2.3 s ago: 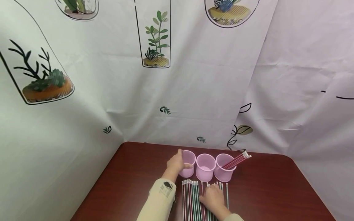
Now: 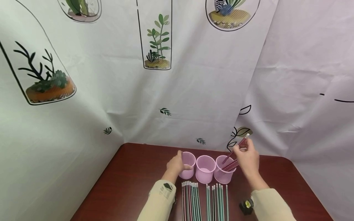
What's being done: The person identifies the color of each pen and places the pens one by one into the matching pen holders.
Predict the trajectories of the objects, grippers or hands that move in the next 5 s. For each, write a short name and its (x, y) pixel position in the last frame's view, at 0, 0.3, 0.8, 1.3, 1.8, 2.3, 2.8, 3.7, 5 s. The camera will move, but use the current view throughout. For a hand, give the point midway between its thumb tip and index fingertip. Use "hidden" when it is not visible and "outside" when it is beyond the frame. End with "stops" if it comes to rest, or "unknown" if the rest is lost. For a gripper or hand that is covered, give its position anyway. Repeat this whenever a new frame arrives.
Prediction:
red pencil with white eraser: (235, 150) (239, 158) (240, 164) (236, 165) stops
red pencil with white eraser: (189, 202) (189, 202) (189, 202) (189, 202) (189, 202) (189, 202) (189, 202) (193, 202) (206, 173)
right hand: (238, 147) (244, 155) (242, 164) (240, 167) (240, 165) (192, 196) (189, 199) (191, 198) (203, 168)

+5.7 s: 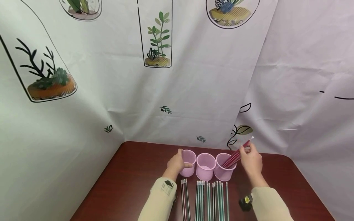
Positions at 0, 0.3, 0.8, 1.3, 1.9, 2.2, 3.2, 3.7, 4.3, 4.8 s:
red pencil with white eraser: (238, 152) (238, 158) (236, 161) (236, 160) (235, 160) (235, 160) (235, 160) (235, 160) hidden hidden
red pencil with white eraser: (184, 200) (184, 200) (184, 200) (184, 200) (184, 200) (184, 200) (189, 200) (195, 193) (216, 162) (242, 157)
right hand: (242, 147) (243, 158) (240, 164) unknown

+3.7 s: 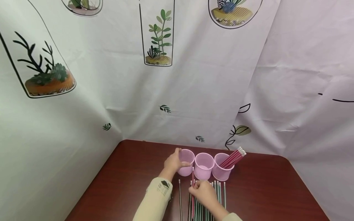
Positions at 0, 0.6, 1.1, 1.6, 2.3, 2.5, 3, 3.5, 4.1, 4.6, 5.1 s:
red pencil with white eraser: (193, 193) (214, 162) (240, 157) (235, 160) (233, 160) (233, 160) (233, 160) hidden hidden hidden hidden
teal pencil with white eraser: (225, 200) (225, 200) (225, 200) (225, 200) (225, 200) (226, 202) (227, 198) (227, 171) (215, 157) (213, 162) (213, 164)
right hand: (192, 194) (212, 164) (240, 157) (235, 167) (226, 187) (225, 195) (226, 189) (230, 162) (222, 156) (218, 163) (218, 166)

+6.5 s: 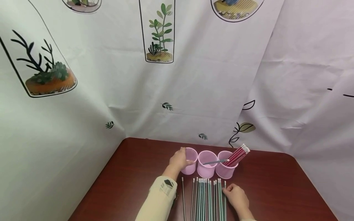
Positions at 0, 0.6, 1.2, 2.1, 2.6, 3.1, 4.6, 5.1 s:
teal pencil with white eraser: (226, 201) (228, 196) (220, 161) (216, 163) stops
teal pencil with white eraser: (222, 200) (222, 200) (222, 200) (222, 200) (222, 200) (222, 200) (223, 199) (220, 190)
right hand: (225, 194) (226, 184) (229, 160) (221, 166) (221, 167) (222, 186) (222, 193) (220, 179)

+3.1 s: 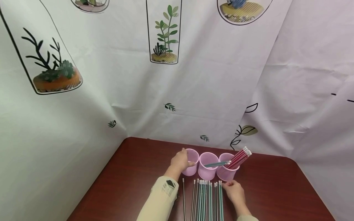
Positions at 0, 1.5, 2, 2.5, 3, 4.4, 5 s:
teal pencil with white eraser: (222, 201) (224, 201) (222, 192) (225, 167) (224, 159) (218, 165) (218, 165)
right hand: (223, 188) (223, 195) (221, 181) (231, 160) (234, 159) (221, 168) (222, 172)

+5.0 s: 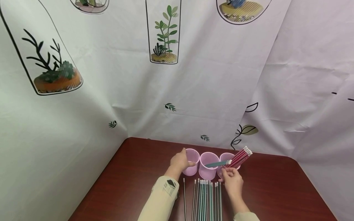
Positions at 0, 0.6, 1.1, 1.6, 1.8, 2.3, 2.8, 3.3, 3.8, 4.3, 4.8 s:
teal pencil with white eraser: (221, 201) (221, 201) (222, 202) (223, 196) (224, 189) (228, 165) (223, 158) (219, 164) stops
right hand: (222, 172) (222, 192) (221, 195) (221, 183) (224, 174) (235, 156) (230, 158) (224, 165) (222, 167) (223, 170) (212, 193)

